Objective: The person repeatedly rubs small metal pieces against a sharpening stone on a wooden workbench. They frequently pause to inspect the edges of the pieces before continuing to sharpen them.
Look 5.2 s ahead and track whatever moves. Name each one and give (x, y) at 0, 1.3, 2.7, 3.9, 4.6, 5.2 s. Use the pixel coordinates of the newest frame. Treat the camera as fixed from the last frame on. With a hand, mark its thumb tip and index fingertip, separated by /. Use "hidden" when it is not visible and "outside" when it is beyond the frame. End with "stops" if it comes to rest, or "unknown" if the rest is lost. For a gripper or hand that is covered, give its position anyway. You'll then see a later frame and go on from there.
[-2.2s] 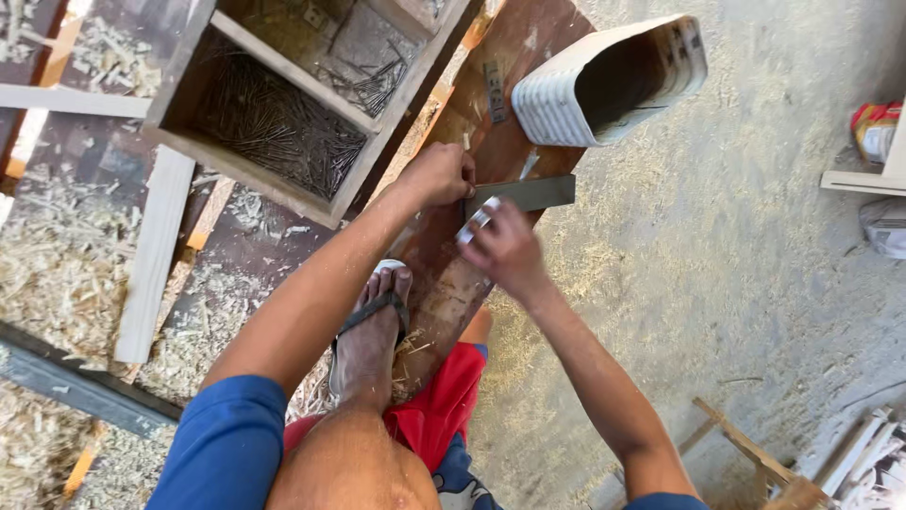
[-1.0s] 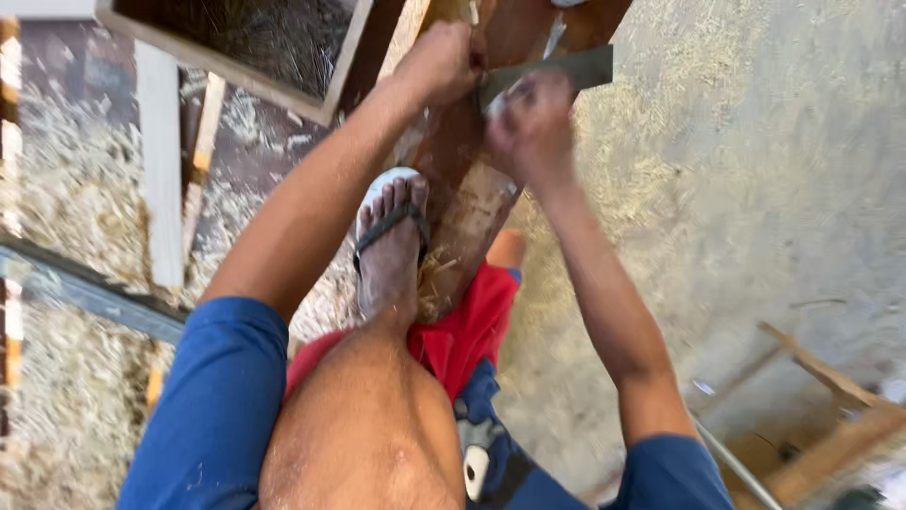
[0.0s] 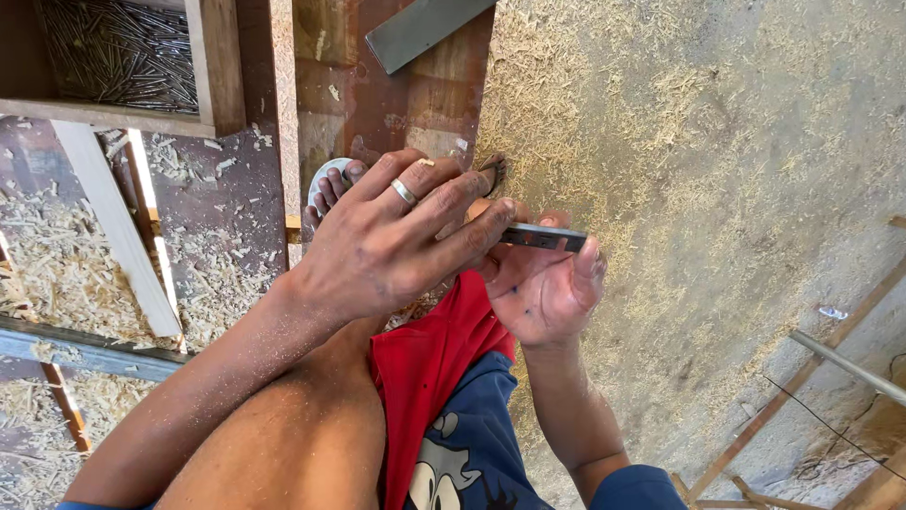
slotted metal planer blade: (541, 237) (522, 229) (462, 256) (458, 266) (486, 276) (517, 317)
left hand: (464, 243)/(510, 200) (474, 272)/(521, 232) (442, 278)/(496, 233) (434, 282)/(477, 233) (442, 284)/(476, 244) (460, 310)/(476, 288)
right hand: (597, 245)/(548, 231) (569, 240)/(515, 215) (492, 276)/(462, 221) (501, 283)/(480, 234) (538, 300)/(509, 244) (571, 359)/(540, 280)

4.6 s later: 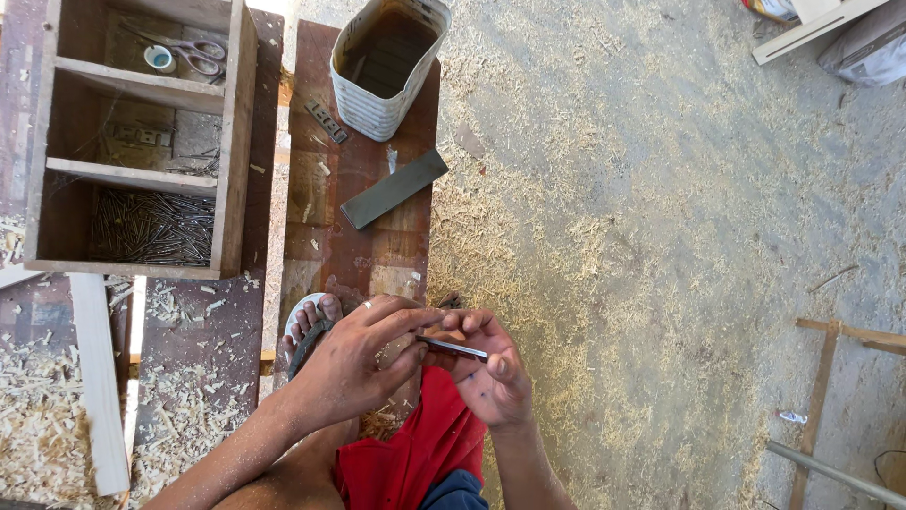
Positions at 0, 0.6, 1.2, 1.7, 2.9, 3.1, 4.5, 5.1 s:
slotted metal planer blade: (452, 347) (476, 370) (457, 374) (446, 376) (489, 361) (487, 359) (454, 380) (494, 370)
left hand: (418, 356)/(439, 319) (432, 371)/(441, 348) (434, 363)/(446, 352) (435, 372)/(437, 364) (434, 363)/(445, 342) (431, 363)/(443, 337) (464, 401)/(473, 366) (431, 374)/(430, 365)
right hand: (494, 360)/(469, 326) (523, 399)/(491, 342) (436, 419)/(470, 378) (426, 420)/(456, 390) (559, 385)/(508, 364) (561, 382)/(509, 362) (515, 404)/(479, 382) (559, 379)/(507, 368)

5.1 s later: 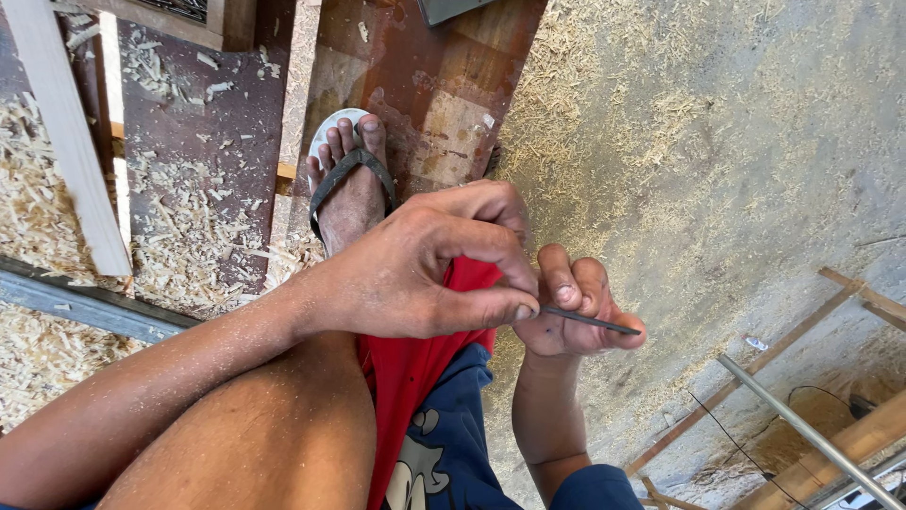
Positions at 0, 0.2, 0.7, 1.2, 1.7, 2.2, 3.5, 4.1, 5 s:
slotted metal planer blade: (587, 319) (588, 308) (514, 114) outside (433, 20) hidden outside outside (468, 36)
left hand: (521, 318)/(518, 299) (517, 314)/(518, 292) (455, 124)/(450, 130) outside outside outside outside outside outside
right hand: (644, 334)/(591, 307) (647, 320)/(596, 303) (560, 100)/(541, 96) outside (433, 30)/outside (429, 11)/outside (454, 14)/outside outside (492, 21)/(491, 29)

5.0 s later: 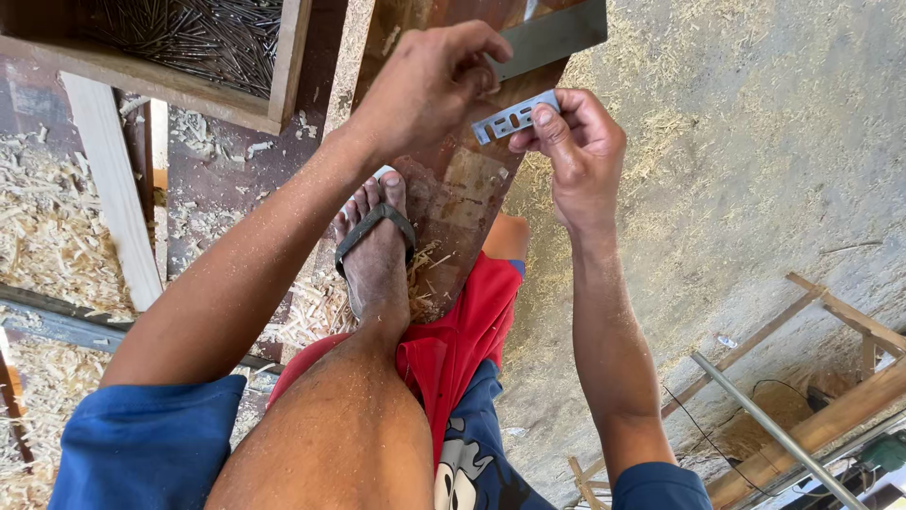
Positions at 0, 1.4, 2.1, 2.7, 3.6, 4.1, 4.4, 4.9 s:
slotted metal planer blade: (515, 118) (484, 67) (462, 105) (513, 21) (475, 47) (484, 56) (487, 43) (456, 85)
left hand: (486, 72)/(499, 57) (454, 30)/(451, 15) (449, 32)/(447, 28) (452, 26)/(453, 25) (450, 20)/(454, 15) (447, 29)/(452, 26) (450, 32)/(454, 27) (447, 19)/(452, 17)
right hand: (540, 111)/(535, 112) (465, 90)/(479, 59) (456, 119)/(473, 83) (487, 71)/(496, 25) (467, 67)/(478, 30) (472, 73)/(489, 38) (462, 73)/(472, 17) (446, 102)/(465, 68)

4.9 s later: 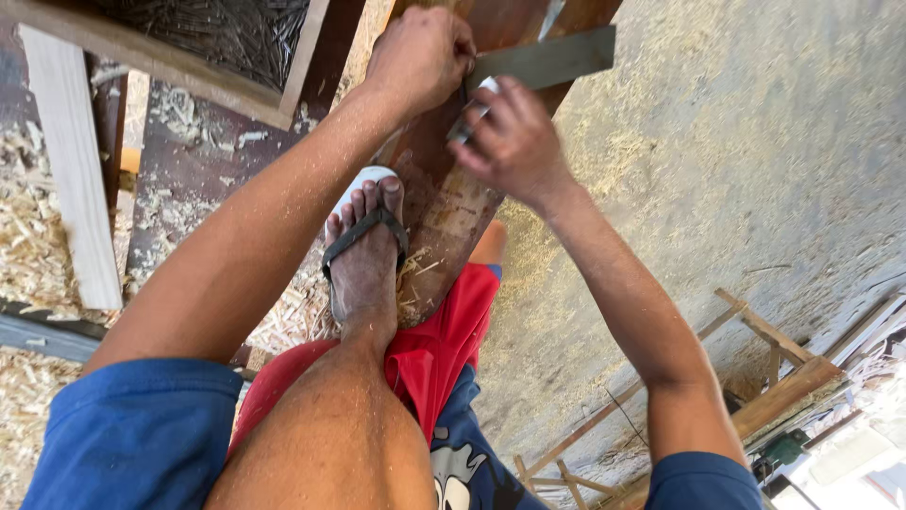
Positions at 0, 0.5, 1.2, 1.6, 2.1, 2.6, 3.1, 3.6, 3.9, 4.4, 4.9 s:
slotted metal planer blade: (474, 112) (472, 125) (473, 102) (518, 63) (517, 66) (510, 69) (506, 72) (470, 119) (582, 203) (611, 274) (612, 286)
left hand: (470, 44)/(473, 41) (466, 49)/(471, 50) (477, 45)/(471, 43) (470, 46)/(473, 37) (475, 41)/(475, 32) (478, 46)/(473, 38) (478, 46)/(478, 38) (484, 32)/(489, 17) (529, 175)/(549, 117) (565, 287)/(621, 264) (594, 317)/(664, 311)
right hand: (461, 126)/(486, 97) (463, 139)/(482, 109) (467, 136)/(479, 109) (491, 100)/(513, 75) (497, 103)/(503, 75) (489, 95)/(505, 69) (489, 96)/(506, 66) (466, 135)/(477, 107) (632, 225)/(599, 203) (655, 290)/(625, 272) (646, 302)/(617, 276)

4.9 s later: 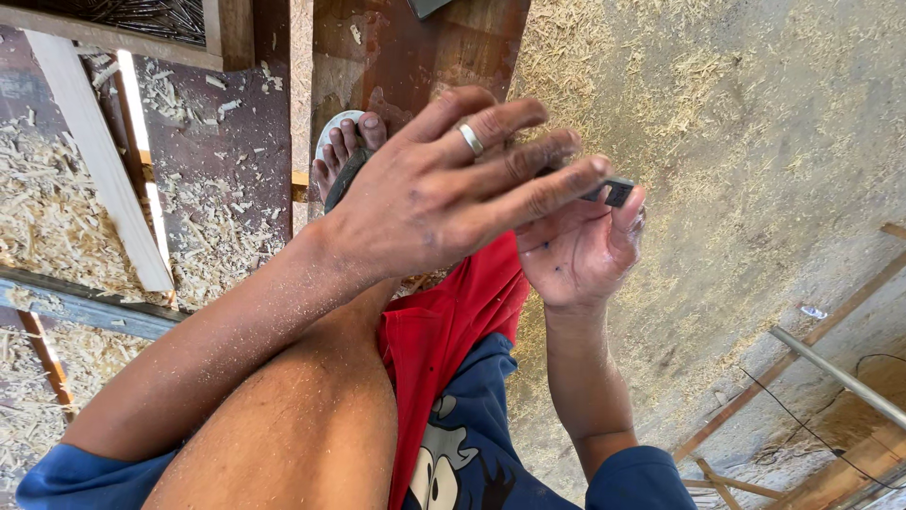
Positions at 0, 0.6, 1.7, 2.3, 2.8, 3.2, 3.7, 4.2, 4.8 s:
slotted metal planer blade: (589, 187) (587, 186) (600, 158) (574, 121) (522, 157) (524, 156) (521, 142) (517, 134) (529, 142)
left hand: (533, 210)/(598, 170) (542, 219)/(612, 188) (544, 183)/(605, 134) (513, 116)/(529, 75) (481, 137)/(470, 140) (482, 140)/(482, 127) (496, 132)/(489, 118) (468, 135)/(472, 110) (489, 136)/(487, 117)
right hand: (641, 198)/(588, 171) (635, 192)/(580, 161) (646, 168)/(577, 136) (662, 157)/(605, 127) (552, 171)/(556, 150) (535, 171)/(558, 156) (510, 164)/(531, 101) (524, 160)/(528, 103) (533, 160)/(537, 105)

